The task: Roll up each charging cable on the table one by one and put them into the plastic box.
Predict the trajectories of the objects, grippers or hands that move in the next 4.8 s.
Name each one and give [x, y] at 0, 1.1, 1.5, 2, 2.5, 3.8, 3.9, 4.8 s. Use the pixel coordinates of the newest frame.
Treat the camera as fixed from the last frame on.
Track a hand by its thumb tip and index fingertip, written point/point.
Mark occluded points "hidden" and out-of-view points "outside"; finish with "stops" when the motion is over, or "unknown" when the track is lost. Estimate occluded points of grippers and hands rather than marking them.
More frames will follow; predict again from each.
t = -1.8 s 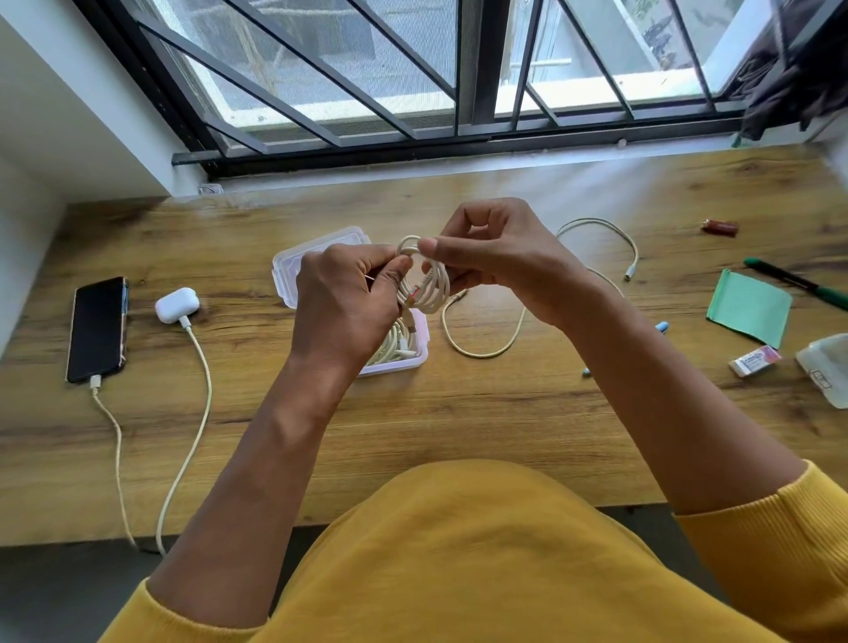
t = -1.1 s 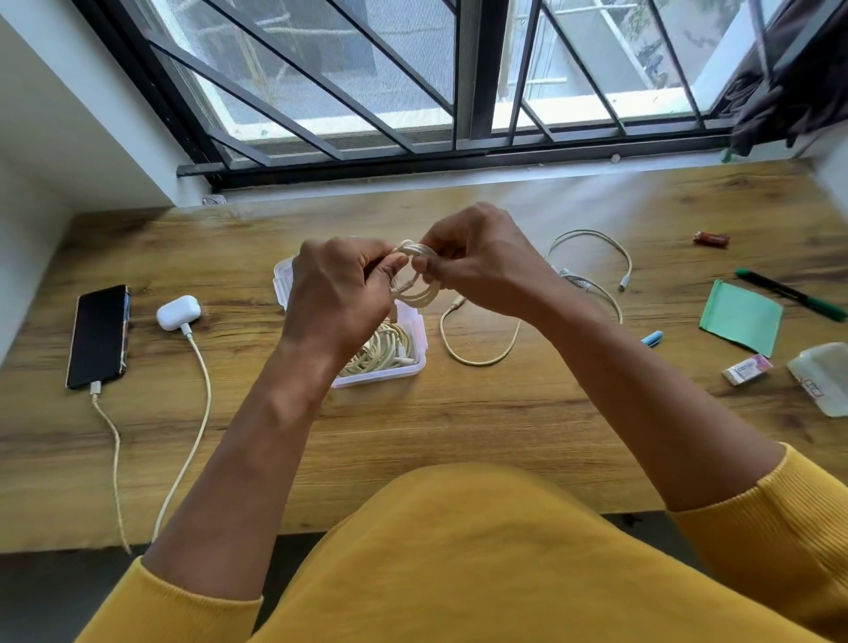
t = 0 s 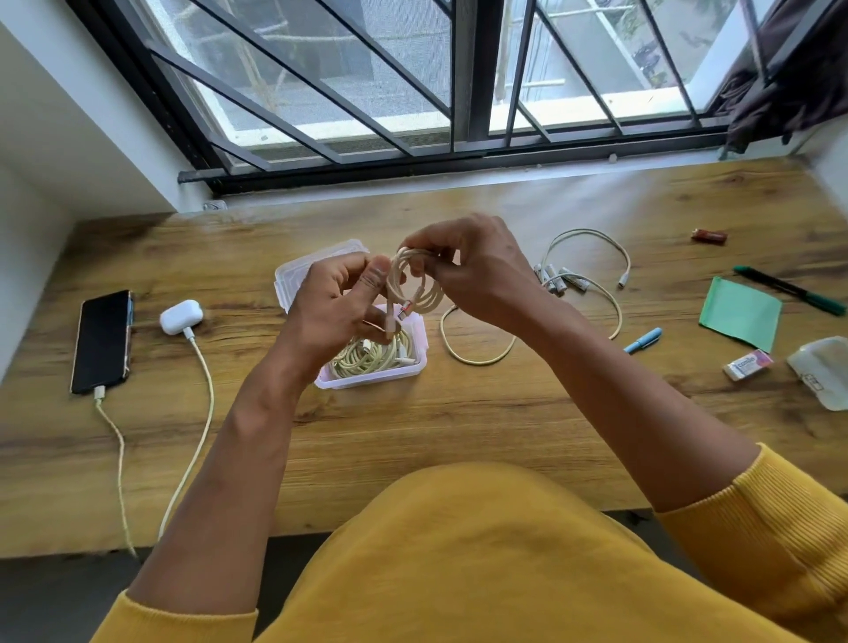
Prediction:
white charging cable: [413, 280] [418, 285] [415, 288] [413, 283] [413, 285] [396, 267] [396, 269] [402, 272]
left hand: [387, 264]/[397, 285] [398, 274]/[397, 282] [409, 277]/[404, 281] [411, 271]/[400, 278] [401, 273]/[394, 270] [398, 260]/[395, 268] [400, 262]/[396, 268] [400, 259]/[399, 259]
right hand: [418, 260]/[406, 257] [423, 267]/[409, 257] [418, 272]/[406, 266] [423, 276]/[414, 270] [420, 291]/[422, 279] [407, 268]/[403, 262] [403, 272]/[401, 265] [416, 287]/[412, 276]

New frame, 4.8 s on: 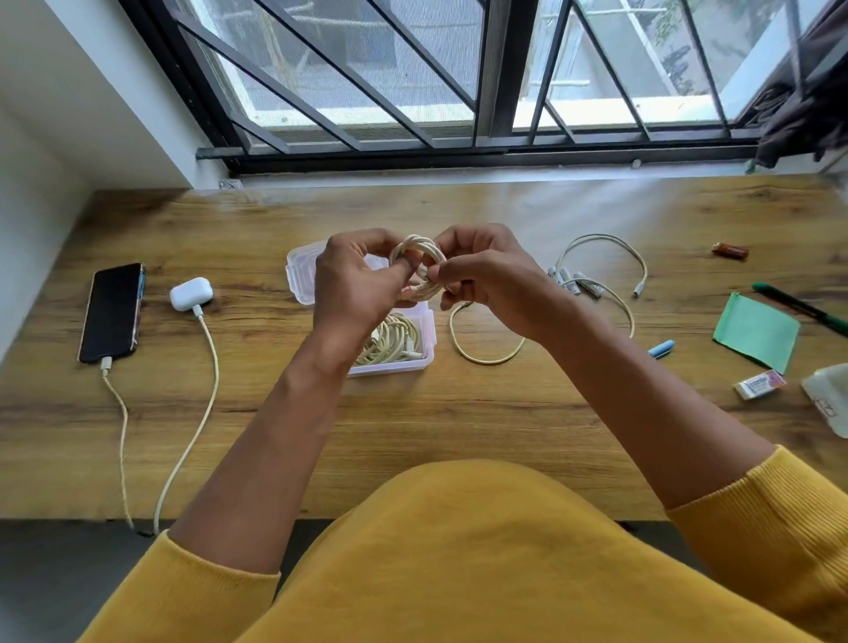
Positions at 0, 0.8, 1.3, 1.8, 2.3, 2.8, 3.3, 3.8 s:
white charging cable: [417, 265] [413, 267] [412, 271] [421, 281] [417, 282] [392, 319] [384, 318] [401, 331]
left hand: [416, 251]/[416, 251] [402, 248]/[400, 250] [404, 258]/[402, 271] [397, 262]/[409, 287] [397, 264]/[399, 268] [370, 302]/[370, 307] [365, 309]/[364, 307] [388, 324]/[379, 329]
right hand: [430, 281]/[427, 270] [422, 280]/[427, 273] [421, 279]/[424, 264] [439, 259]/[431, 274] [429, 256]/[420, 280] [406, 312]/[404, 294] [400, 300]/[383, 295] [402, 310]/[403, 305]

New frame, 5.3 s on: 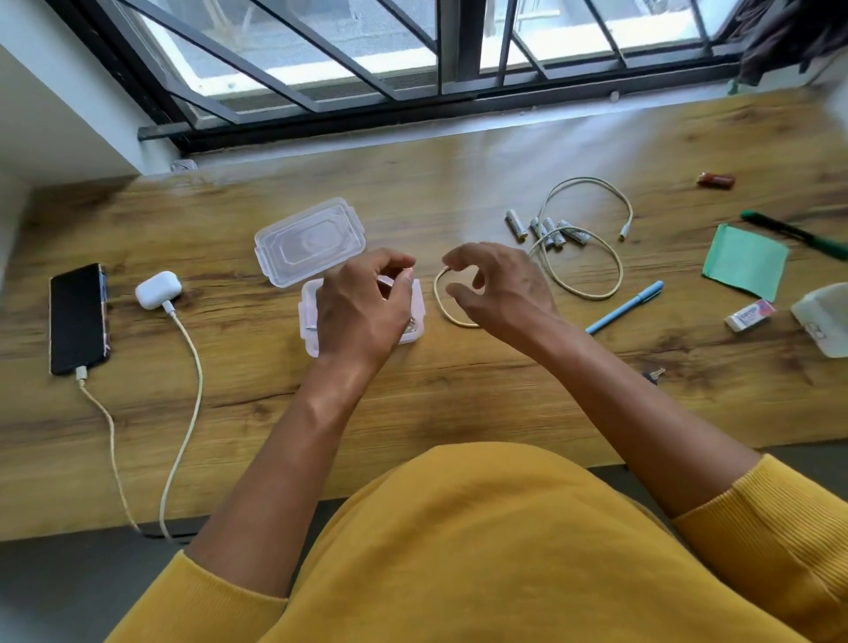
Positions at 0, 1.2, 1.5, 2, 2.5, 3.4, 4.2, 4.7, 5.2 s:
beige charging cable: [546, 243] [533, 254] [547, 224] [612, 220] [624, 227] [649, 190] [656, 160] [655, 156] [616, 171]
left hand: [406, 267]/[411, 258] [445, 277]/[444, 269] [463, 245]/[460, 231] [582, 220]/[528, 207] [621, 219]/[664, 207] [720, 142]/[704, 133] [650, 186]/[669, 197] [607, 179]/[626, 179] [616, 127]/[629, 126]
right hand: [449, 283]/[447, 263] [565, 261]/[559, 250] [540, 250]/[534, 248] [584, 170]/[551, 193] [684, 136]/[622, 180] [660, 202]/[643, 242] [770, 85]/[735, 107] [752, 91]/[743, 116] [665, 197]/[654, 233]

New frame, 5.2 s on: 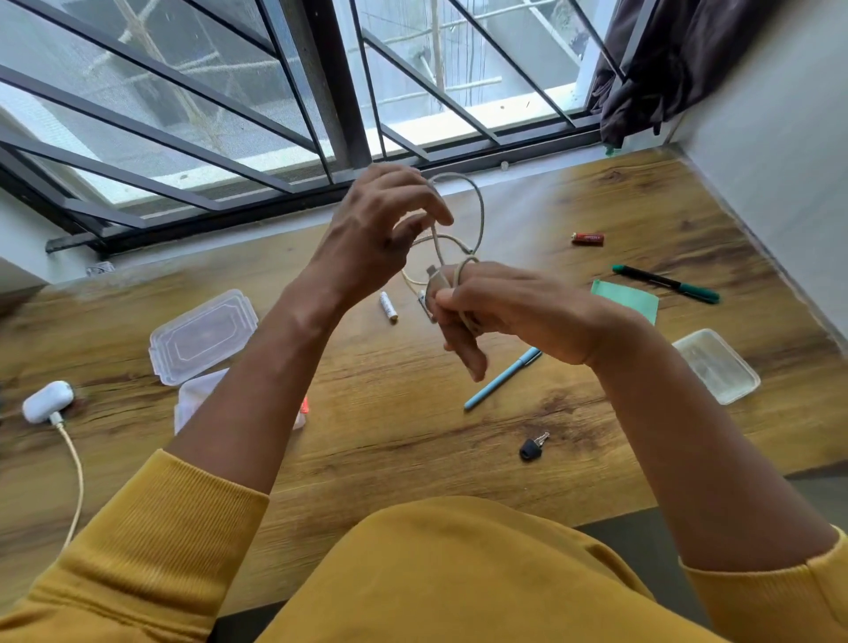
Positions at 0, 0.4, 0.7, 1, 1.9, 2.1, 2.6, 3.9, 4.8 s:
beige charging cable: [450, 255] [464, 225] [460, 190] [456, 160] [427, 247] [442, 214] [413, 182] [369, 297] [278, 404]
left hand: [430, 222]/[443, 219] [441, 204]/[438, 195] [425, 201]/[420, 186] [380, 216]/[384, 206] [403, 207]/[406, 192] [403, 210]/[396, 207] [389, 216]/[407, 228] [334, 337]/[345, 336] [290, 398]/[288, 390]
right hand: [443, 295]/[445, 327] [447, 255]/[446, 277] [444, 203]/[433, 213] [502, 118]/[456, 135] [407, 281]/[415, 295] [420, 243]/[428, 255] [420, 169]/[403, 176] [339, 347]/[343, 350] [262, 434]/[302, 458]

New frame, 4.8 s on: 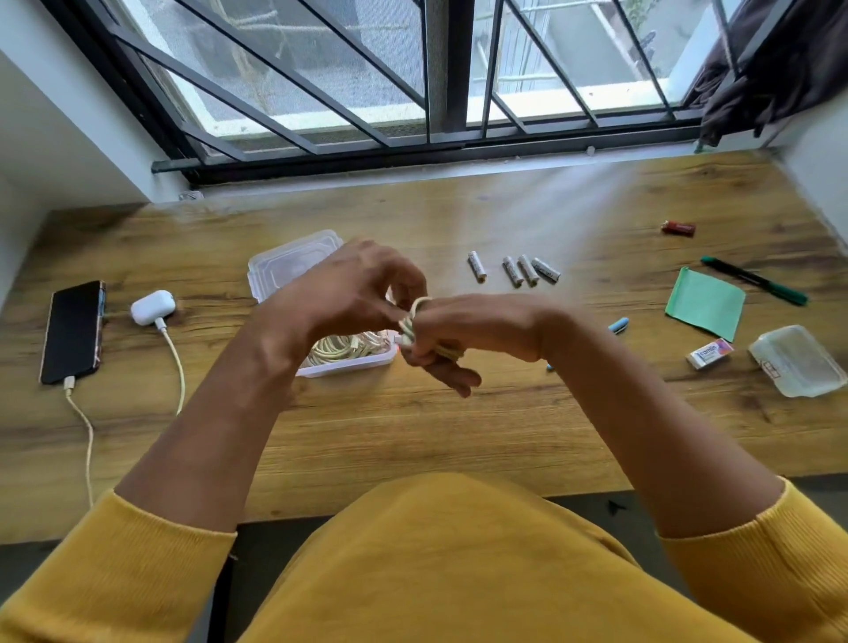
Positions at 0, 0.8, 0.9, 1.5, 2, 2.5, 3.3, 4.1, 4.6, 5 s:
beige charging cable: [417, 322] [408, 277] [406, 279] [384, 322] [376, 318] [378, 288] [391, 286] [361, 294] [362, 297] [355, 286]
left hand: [418, 322]/[417, 314] [403, 282]/[404, 247] [392, 281]/[400, 249] [390, 266]/[416, 314] [394, 282]/[416, 273] [375, 237]/[411, 259] [383, 274]/[399, 249] [353, 250]/[372, 263] [336, 251]/[345, 283] [325, 229]/[353, 252]
right hand: [413, 342]/[447, 369] [407, 237]/[379, 290] [401, 237]/[373, 277] [355, 303]/[358, 325] [360, 310]/[335, 321] [365, 296]/[332, 305] [382, 292]/[349, 288] [373, 280]/[360, 285] [363, 287]/[374, 282] [375, 265]/[374, 261]

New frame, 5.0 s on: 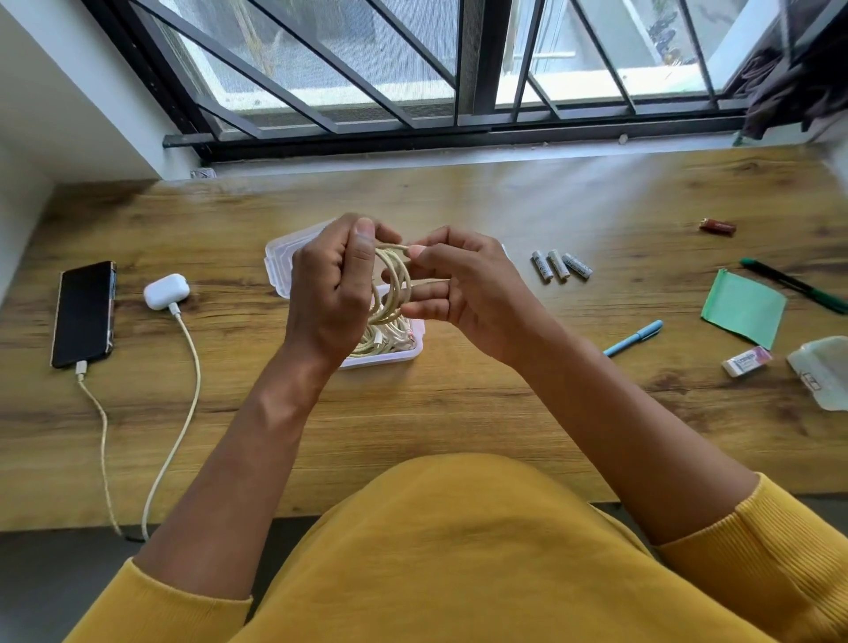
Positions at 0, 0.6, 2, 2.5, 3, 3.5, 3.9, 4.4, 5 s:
beige charging cable: [390, 282] [394, 277] [392, 275] [388, 258] [405, 249] [397, 255] [401, 266] [398, 252] [406, 266]
left hand: [361, 221]/[389, 246] [359, 214]/[390, 240] [351, 237]/[379, 260] [362, 247]/[373, 254] [377, 223]/[413, 249] [360, 217]/[382, 251] [367, 225]/[392, 262] [363, 219]/[373, 254] [373, 234]/[401, 258]
right hand: [412, 260]/[410, 256] [415, 264]/[395, 268] [393, 290]/[396, 260] [413, 247]/[415, 245] [428, 242]/[435, 236] [430, 269]/[413, 258] [426, 278]/[409, 258] [403, 272]/[415, 234] [406, 256]/[422, 240]

